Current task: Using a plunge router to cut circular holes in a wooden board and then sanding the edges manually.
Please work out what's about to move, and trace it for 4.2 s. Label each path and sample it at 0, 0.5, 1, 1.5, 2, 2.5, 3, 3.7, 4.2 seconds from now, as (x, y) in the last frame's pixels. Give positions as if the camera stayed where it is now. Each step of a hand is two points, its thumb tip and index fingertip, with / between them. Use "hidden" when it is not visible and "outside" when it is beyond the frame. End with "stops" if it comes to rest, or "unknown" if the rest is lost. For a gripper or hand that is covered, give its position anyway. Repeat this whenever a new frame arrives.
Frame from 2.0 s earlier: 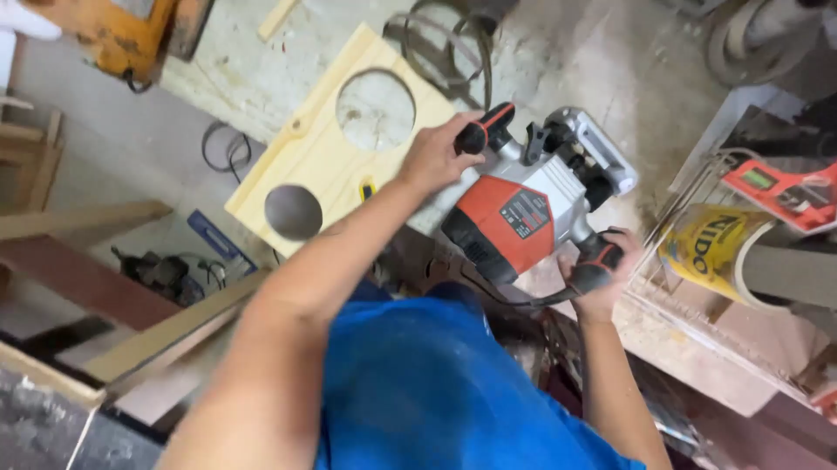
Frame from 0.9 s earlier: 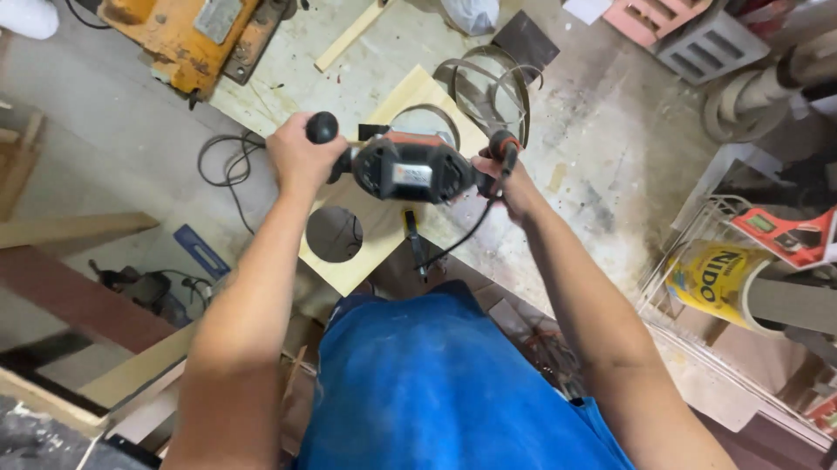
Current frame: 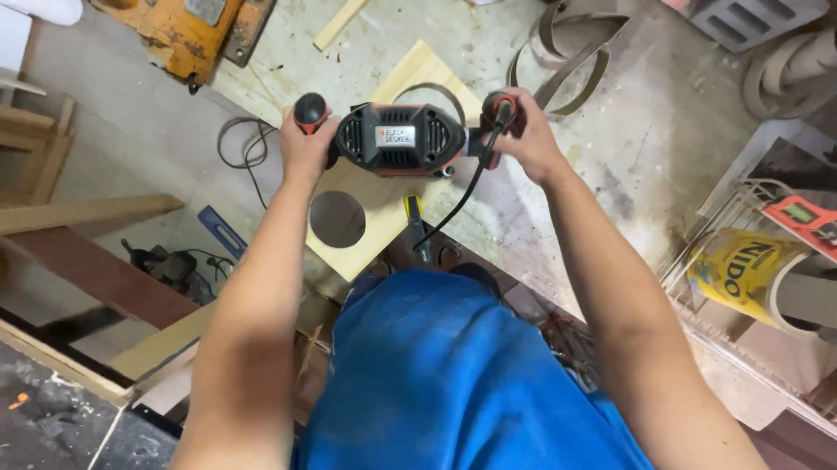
red and black plunge router: (403, 138) (416, 126) (414, 127) (425, 146) (438, 159) (460, 148) (472, 133) (474, 95) (457, 69)
left hand: (335, 118)/(326, 113) (343, 99)/(333, 98) (343, 100)/(331, 102) (352, 118)/(342, 118) (367, 134)/(356, 130) (384, 126)/(373, 121) (392, 111)/(382, 108) (393, 69)/(379, 77) (373, 41)/(360, 53)
right hand: (482, 140)/(495, 100) (476, 119)/(488, 107) (481, 105)/(493, 100) (489, 126)/(500, 120) (501, 135)/(512, 134) (520, 123)/(532, 120) (538, 104)/(547, 100) (544, 74)/(552, 67) (528, 51)/(536, 42)

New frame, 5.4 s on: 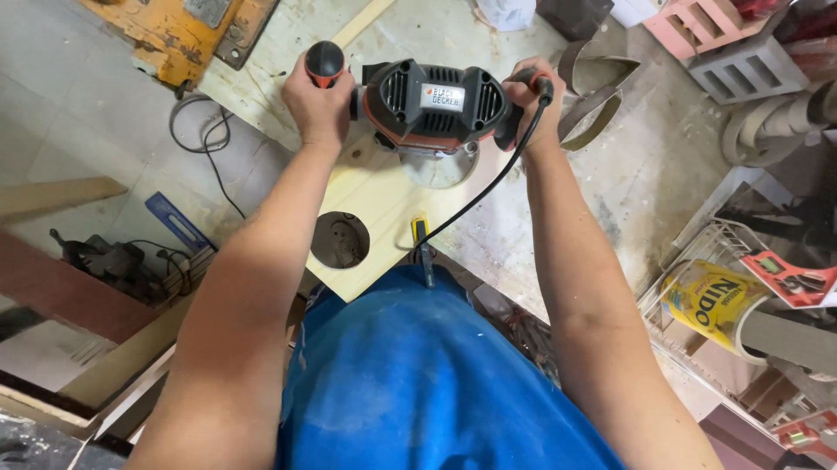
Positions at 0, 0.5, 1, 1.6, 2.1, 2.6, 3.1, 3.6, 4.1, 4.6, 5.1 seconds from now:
red and black plunge router: (434, 107) (415, 131) (412, 158) (434, 188) (474, 190) (471, 194) (430, 187) (415, 164) (422, 132) (451, 103) (485, 104)
left hand: (347, 70)/(335, 77) (327, 98)/(311, 113) (327, 130)/(313, 141) (356, 163)/(339, 163) (392, 165)/(380, 160) (387, 170)/(375, 164) (345, 163)/(333, 159) (329, 146)/(317, 149) (326, 120)/(316, 129) (350, 82)/(336, 90) (390, 75)/(374, 72)
right hand: (506, 87)/(514, 81) (489, 112)/(496, 104) (481, 136)/(492, 134) (499, 165)/(506, 158) (533, 168)/(540, 162) (526, 174)/(532, 166) (490, 167)/(499, 160) (480, 134)/(488, 129) (489, 102)/(494, 97) (525, 79)/(522, 74) (562, 77)/(557, 77)

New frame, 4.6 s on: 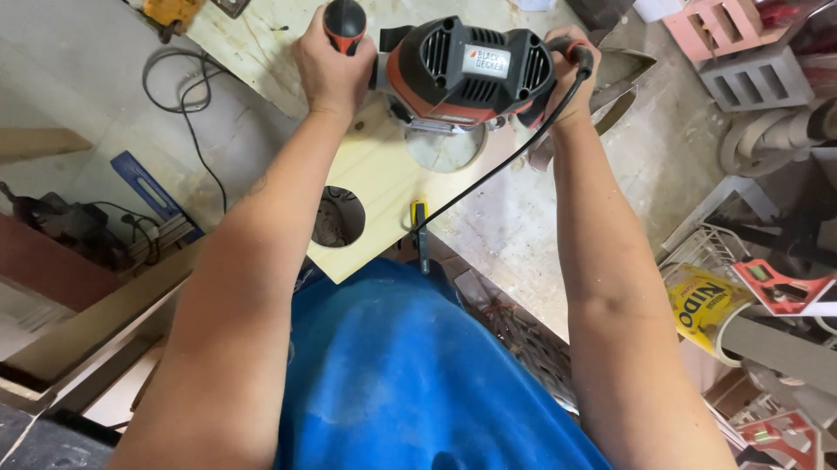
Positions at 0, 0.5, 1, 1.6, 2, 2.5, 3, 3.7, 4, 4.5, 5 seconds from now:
red and black plunge router: (468, 73) (504, 78) (522, 98) (483, 78) (445, 90) (435, 118) (426, 141) (428, 163) (429, 164) (420, 143) (429, 107)
left hand: (362, 37)/(346, 44) (406, 35)/(388, 30) (427, 58)/(412, 49) (378, 52)/(362, 34) (347, 79)/(330, 86) (346, 136)/(328, 138) (356, 181)/(340, 183) (372, 210)/(355, 213) (371, 210)/(351, 211) (345, 153)/(330, 157) (324, 84)/(305, 100)
right hand: (547, 55)/(545, 50) (586, 57)/(580, 58) (592, 66)/(594, 72) (558, 45)/(557, 44) (512, 48)/(517, 40) (485, 46)/(493, 37) (469, 55)/(492, 47) (459, 79)/(461, 68) (463, 81)/(462, 70) (488, 82)/(495, 70) (514, 65)/(522, 57)

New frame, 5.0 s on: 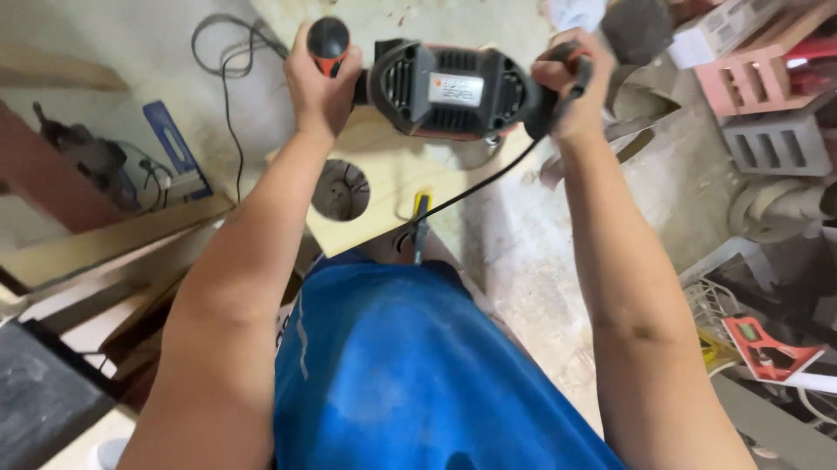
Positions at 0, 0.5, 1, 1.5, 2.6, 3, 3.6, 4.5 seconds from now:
red and black plunge router: (447, 91) (309, 200) (323, 218) (356, 214) (332, 175) (311, 178) (288, 203) (319, 249)
left hand: (352, 47)/(331, 58) (220, 154)/(204, 148) (243, 184)/(229, 180) (278, 185)/(263, 176) (252, 152)/(235, 143) (231, 158)/(206, 151) (200, 193)/(195, 195) (250, 258)/(236, 258)
right hand: (536, 68)/(545, 63) (382, 167)/(398, 161) (381, 190)/(394, 183) (418, 182)/(428, 173) (396, 141)/(406, 131) (368, 138)/(376, 126) (342, 153)/(347, 138) (359, 194)/(365, 181)

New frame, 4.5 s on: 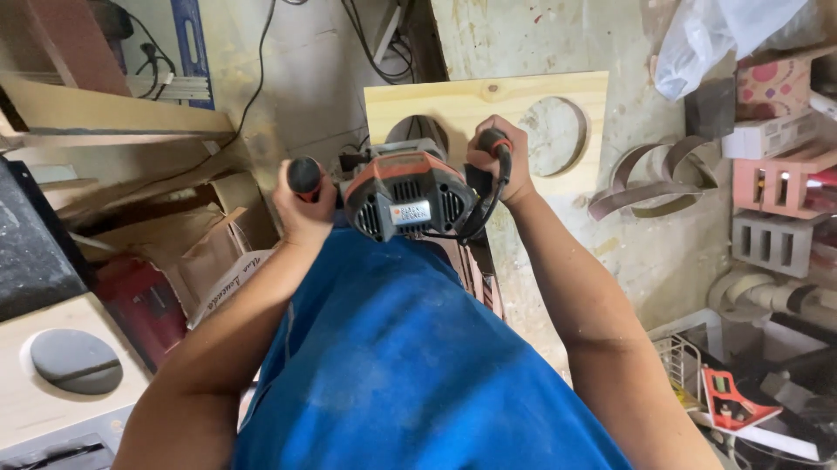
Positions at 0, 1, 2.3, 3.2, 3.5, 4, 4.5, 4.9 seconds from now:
red and black plunge router: (404, 193) (467, 164) (384, 156) (440, 119) (460, 128) (468, 157) (441, 190) (398, 185)
left hand: (327, 179)/(316, 173) (379, 154)/(364, 149) (303, 139)/(288, 134) (352, 79)/(340, 67) (374, 84)/(364, 71) (388, 127)/(369, 102) (359, 169)/(345, 155) (322, 150)/(308, 141)
right hand: (465, 155)/(475, 145) (521, 129)/(528, 123) (450, 120)/(459, 108) (511, 100)/(522, 90) (528, 119)/(540, 109) (528, 140)/(538, 138) (502, 166)/(509, 157) (470, 158)/(478, 149)

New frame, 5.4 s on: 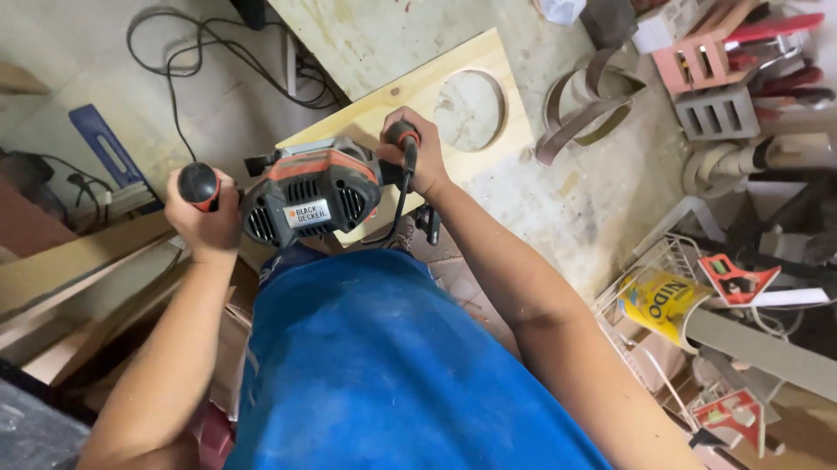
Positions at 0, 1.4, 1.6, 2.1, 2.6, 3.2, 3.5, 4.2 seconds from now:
red and black plunge router: (311, 196) (565, 244) (566, 240) (573, 238) (586, 236) stops
left hand: (221, 175)/(211, 177) (580, 201)/(582, 164) (593, 201)/(599, 167) (545, 219)/(539, 191) (336, 236)/(329, 232) (310, 194)/(304, 191) (349, 101)/(343, 100) (269, 144)/(266, 146)
right hand: (373, 150)/(382, 135) (616, 304)/(631, 300) (601, 288)/(614, 300) (587, 292)/(616, 287) (442, 247)/(444, 246) (456, 234)/(454, 230) (368, 235)/(360, 201) (546, 112)/(579, 91)

